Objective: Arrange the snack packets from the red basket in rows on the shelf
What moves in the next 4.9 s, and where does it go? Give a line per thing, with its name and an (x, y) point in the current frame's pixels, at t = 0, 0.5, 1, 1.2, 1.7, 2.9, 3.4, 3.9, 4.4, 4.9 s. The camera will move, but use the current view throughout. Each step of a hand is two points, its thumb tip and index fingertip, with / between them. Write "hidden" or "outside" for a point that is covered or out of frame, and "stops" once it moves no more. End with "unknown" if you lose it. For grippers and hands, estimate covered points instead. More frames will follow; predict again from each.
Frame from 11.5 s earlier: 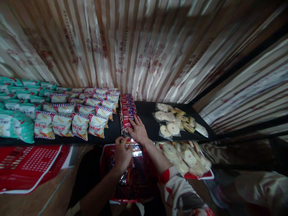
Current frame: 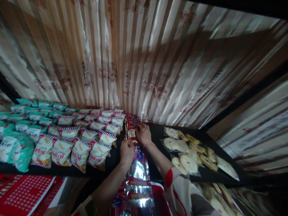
right hand: (137, 129)/(137, 125) (127, 128)/(129, 122) (126, 129)/(129, 122) (126, 129)/(129, 122) (130, 127)/(132, 122) outside/(121, 203) outside outside outside outside

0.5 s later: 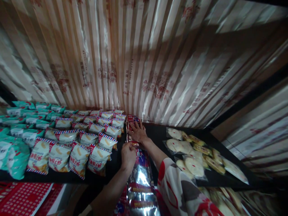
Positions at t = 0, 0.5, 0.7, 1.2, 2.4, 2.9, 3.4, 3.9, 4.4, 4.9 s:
red and silver foil snack packet: hidden hidden hidden hidden hidden hidden outside outside outside (148, 173)
right hand: (127, 130)/(130, 124) (127, 131)/(129, 124) (127, 130)/(130, 123) (131, 129)/(133, 123) outside/(123, 210) outside outside outside outside (157, 170)/(156, 166)

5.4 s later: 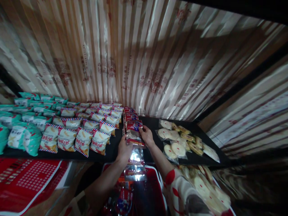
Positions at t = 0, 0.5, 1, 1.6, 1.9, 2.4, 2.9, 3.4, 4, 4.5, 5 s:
red and silver foil snack packet: hidden hidden hidden hidden hidden hidden hidden hidden (124, 206) (127, 210) outside
left hand: (132, 143)/(129, 134) (131, 142)/(129, 136) (132, 142)/(133, 135) (138, 142)/(136, 134) (137, 142)/(135, 135) (137, 143)/(134, 133) (120, 196)/(128, 193) (120, 209)/(121, 209) outside/(117, 198) (115, 214)/(122, 207) (126, 205)/(127, 209)
right hand: (140, 128)/(139, 127) (138, 127)/(139, 124) (138, 126)/(138, 124) (128, 123)/(129, 118) (127, 124)/(127, 119) (132, 120)/(132, 117) (161, 173)/(158, 171) (128, 198)/(126, 189) (128, 196)/(125, 197) (140, 197)/(137, 203) outside

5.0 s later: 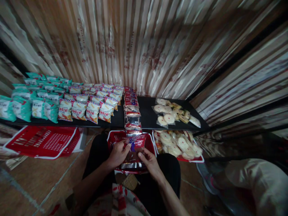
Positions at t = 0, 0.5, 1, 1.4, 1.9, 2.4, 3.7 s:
red and silver foil snack packet: (134, 152) (140, 141) (138, 120) (134, 114) (134, 115) (133, 113) (133, 111)
left hand: (130, 144)/(130, 147) (137, 149)/(137, 146) (134, 125)/(135, 121) (131, 119)/(130, 114) (130, 120)/(128, 114) (128, 120)/(127, 116) (129, 108)/(126, 105)
right hand: (139, 153)/(136, 152) (145, 146)/(141, 144) (143, 123)/(146, 117) (140, 117)/(141, 114) (138, 116)/(137, 112) (129, 111)/(130, 106) (130, 113)/(129, 106)

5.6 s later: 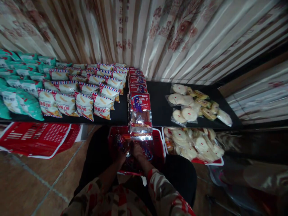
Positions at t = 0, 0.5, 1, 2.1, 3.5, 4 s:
red and silver foil snack packet: hidden (133, 155) (140, 159) (171, 184) (143, 103) (142, 100)

